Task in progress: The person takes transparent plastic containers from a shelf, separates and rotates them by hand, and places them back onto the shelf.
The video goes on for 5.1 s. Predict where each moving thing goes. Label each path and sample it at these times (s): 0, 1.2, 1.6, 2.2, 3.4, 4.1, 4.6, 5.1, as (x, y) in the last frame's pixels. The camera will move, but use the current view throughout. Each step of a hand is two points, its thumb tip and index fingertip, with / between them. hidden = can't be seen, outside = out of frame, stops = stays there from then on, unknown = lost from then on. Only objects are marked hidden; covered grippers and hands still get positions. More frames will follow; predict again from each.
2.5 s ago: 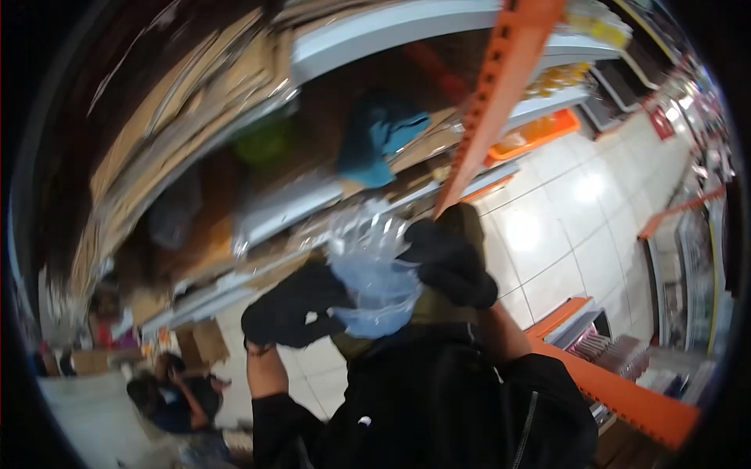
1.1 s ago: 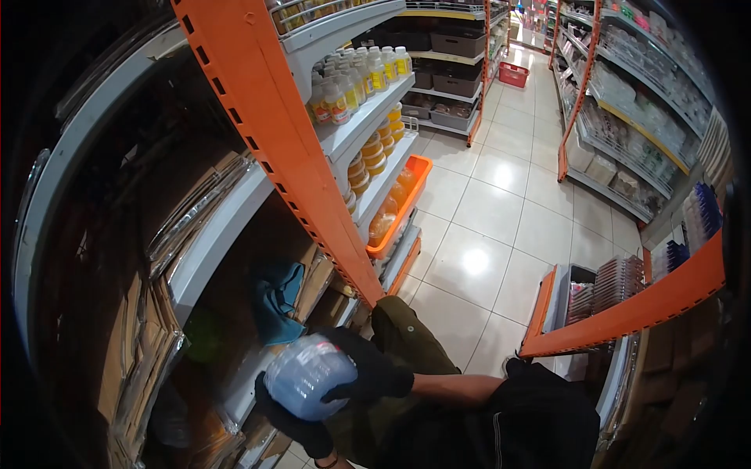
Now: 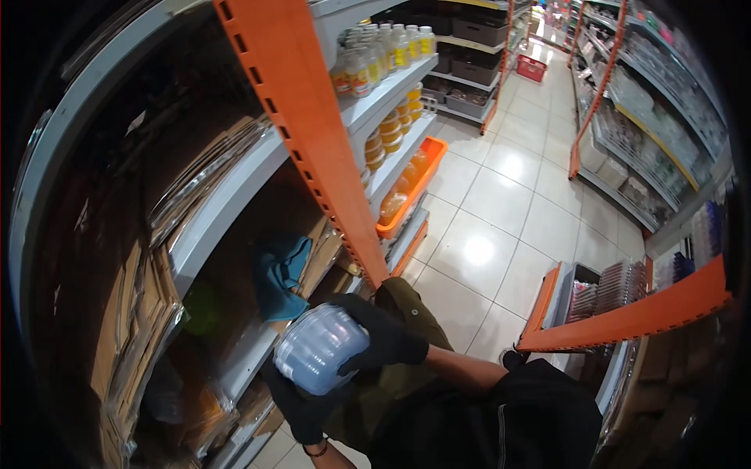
transparent plastic container: (320, 348) (204, 395) (173, 370) stops
transparent plastic container: (164, 403) (164, 403) (164, 403) (163, 405) (264, 381) (304, 379) (296, 380) (320, 372)
left hand: (345, 381)/(275, 348) (227, 407)/(196, 406) (184, 382)/(177, 373) (175, 414)/(152, 406) (276, 400)/(263, 388) (298, 379)/(291, 390) (256, 398)/(264, 375) (302, 374)/(304, 378)
right hand: (342, 370)/(328, 300) (336, 371)/(315, 338) (334, 390)/(313, 367) (333, 388)/(313, 369) (299, 398)/(287, 385) (311, 366)/(307, 361) (321, 352)/(316, 348) (325, 356)/(323, 348)

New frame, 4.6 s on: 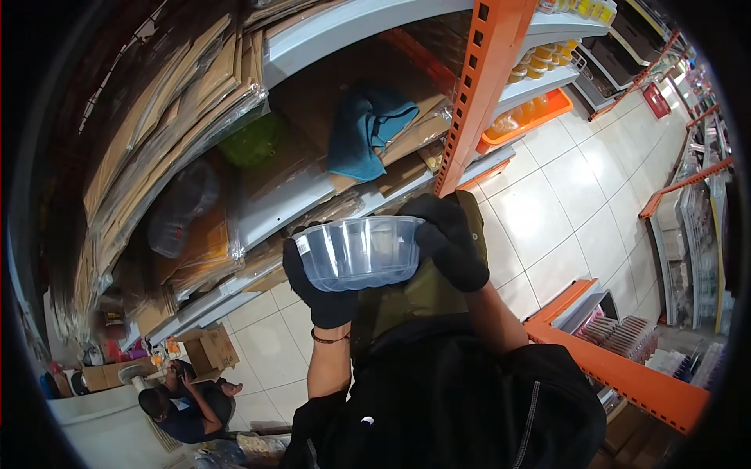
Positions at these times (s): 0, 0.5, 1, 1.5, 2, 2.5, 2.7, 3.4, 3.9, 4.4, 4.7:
transparent plastic container: (358, 252) (396, 253) (411, 240) (427, 230) (435, 236) (449, 243) (469, 254) (461, 272) (414, 261) (438, 276) (409, 277)
left hand: (287, 256)/(310, 232) (367, 247)/(365, 253) (366, 249)/(367, 254) (356, 243)/(364, 250) (359, 242)/(359, 235) (353, 228)/(346, 210) (370, 232)/(361, 212) (364, 269)/(350, 241) (362, 270)/(344, 235) (389, 251)/(388, 246) (372, 260)/(372, 262)
right hand: (412, 231)/(403, 222) (407, 237)/(409, 226) (420, 224)/(421, 186) (416, 270)/(426, 216) (434, 293)/(442, 238) (451, 306)/(471, 261) (459, 306)/(482, 263) (461, 316)/(483, 278) (463, 227)/(440, 216) (446, 250)/(462, 244) (439, 236)/(438, 237)

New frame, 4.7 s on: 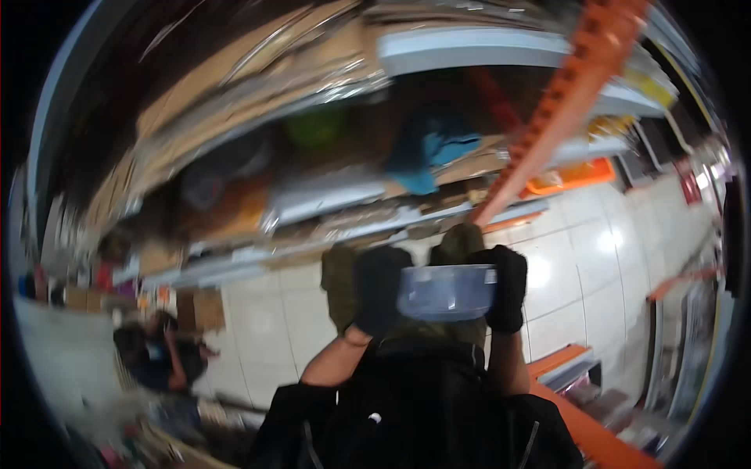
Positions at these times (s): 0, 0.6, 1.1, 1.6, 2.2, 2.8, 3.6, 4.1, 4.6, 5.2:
transparent plastic container: (446, 292) (425, 297) (427, 292) (413, 268) (242, 153) (247, 145) stops
transparent plastic container: (203, 185) (203, 185) (203, 185) (203, 185) (203, 185) (203, 185) (203, 185) (203, 185) (202, 187) (185, 190)
left hand: (415, 267)/(414, 270) (411, 281)/(409, 274) (378, 270)/(384, 265) (404, 287)/(384, 241) (247, 167)/(225, 152) (261, 159)/(261, 146) (259, 142)/(239, 123) (220, 182)/(197, 168) (203, 193)/(190, 180) (182, 196)/(172, 178)
right hand: (480, 262)/(477, 263) (433, 268)/(443, 274) (453, 268)/(451, 257) (414, 283)/(434, 229) (406, 293)/(405, 262) (392, 307)/(383, 281) (391, 311)/(380, 285) (401, 307)/(398, 282) (401, 310)/(398, 286) (396, 311)/(394, 291)

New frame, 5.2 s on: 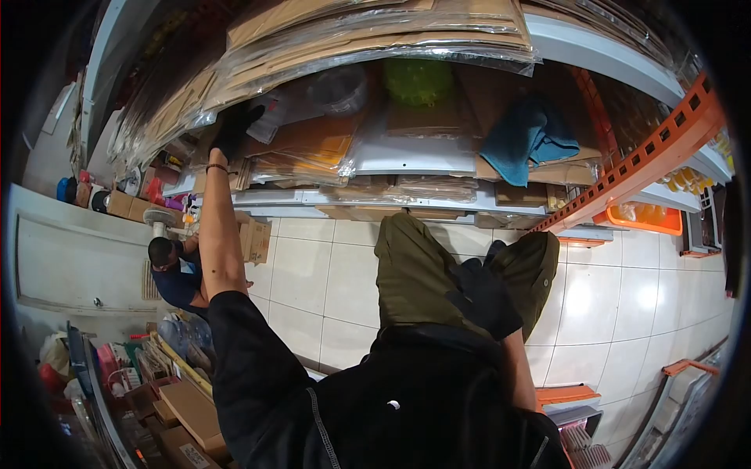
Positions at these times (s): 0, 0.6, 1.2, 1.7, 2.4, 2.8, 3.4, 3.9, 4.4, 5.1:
transparent plastic container: (265, 117) (382, 212) (425, 219) (366, 196) (288, 127) stops
transparent plastic container: (268, 122) (406, 208) (465, 223) (523, 216) (493, 240) (474, 261) (495, 240) (501, 244) (504, 247) (510, 258)
left hand: (261, 122)/(253, 102) (373, 237)/(367, 214) (431, 250)/(414, 215) (332, 207)/(352, 184) (298, 123)/(277, 117) (450, 237)/(455, 232) (493, 274)/(496, 248) (486, 277)/(490, 264) (489, 289)/(491, 271) (469, 298)/(476, 274)
right hand: (455, 294)/(459, 273) (414, 261)/(415, 240) (467, 264)/(467, 259) (536, 256)/(526, 252) (515, 266)/(508, 269) (521, 248)/(516, 240) (503, 253)/(513, 233) (483, 329)/(493, 289) (492, 306)/(497, 269) (542, 318)/(539, 289)

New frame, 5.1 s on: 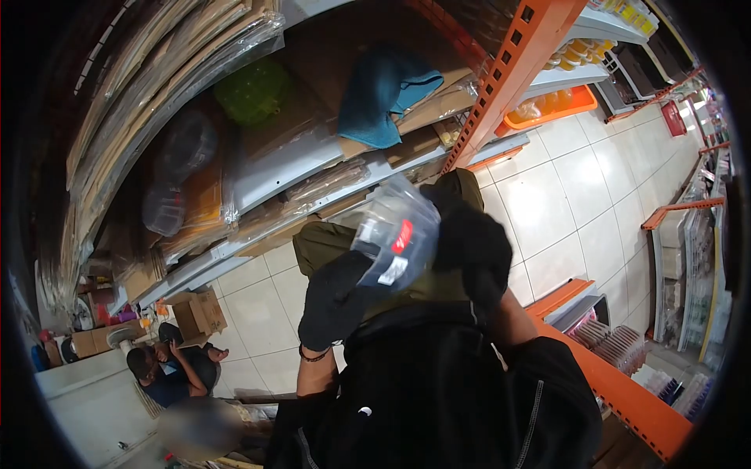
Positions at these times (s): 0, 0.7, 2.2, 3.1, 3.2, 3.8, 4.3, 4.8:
transparent plastic container: (397, 234) (400, 268) (398, 273) (406, 254) (405, 253) (391, 269) (396, 239) (353, 250)
left hand: (381, 291)/(374, 264) (381, 266)/(380, 261) (358, 244)/(348, 227) (347, 234)/(348, 236) (347, 228)/(348, 244) (365, 255)/(365, 255) (415, 280)/(405, 258) (323, 273)/(339, 274)
right hand: (461, 282)/(442, 254) (411, 260)/(406, 244) (416, 243)/(424, 237) (429, 226)/(427, 225) (426, 225)/(424, 227) (411, 257)/(406, 224) (415, 268)/(420, 203) (386, 324)/(380, 284)

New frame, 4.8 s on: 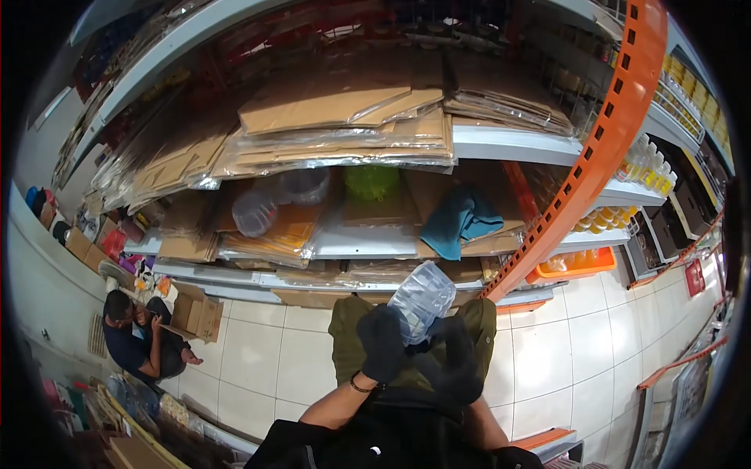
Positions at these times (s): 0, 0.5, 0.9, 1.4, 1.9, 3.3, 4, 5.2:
transparent plastic container: (421, 301) (429, 317) (432, 315) (403, 326) (440, 314) (396, 286) (407, 288) (412, 303)
left hand: (393, 309)/(399, 317) (413, 320)/(412, 321) (419, 326)/(411, 327) (455, 340)/(433, 343) (416, 307)/(413, 311) (371, 295)/(344, 273) (372, 291)/(354, 273) (388, 298)/(381, 306)
right hand: (420, 358)/(433, 324) (421, 357)/(417, 338) (420, 340)/(421, 312) (382, 375)/(381, 349) (447, 366)/(430, 332) (399, 356)/(398, 329) (400, 352)/(408, 321) (395, 357)/(403, 347)

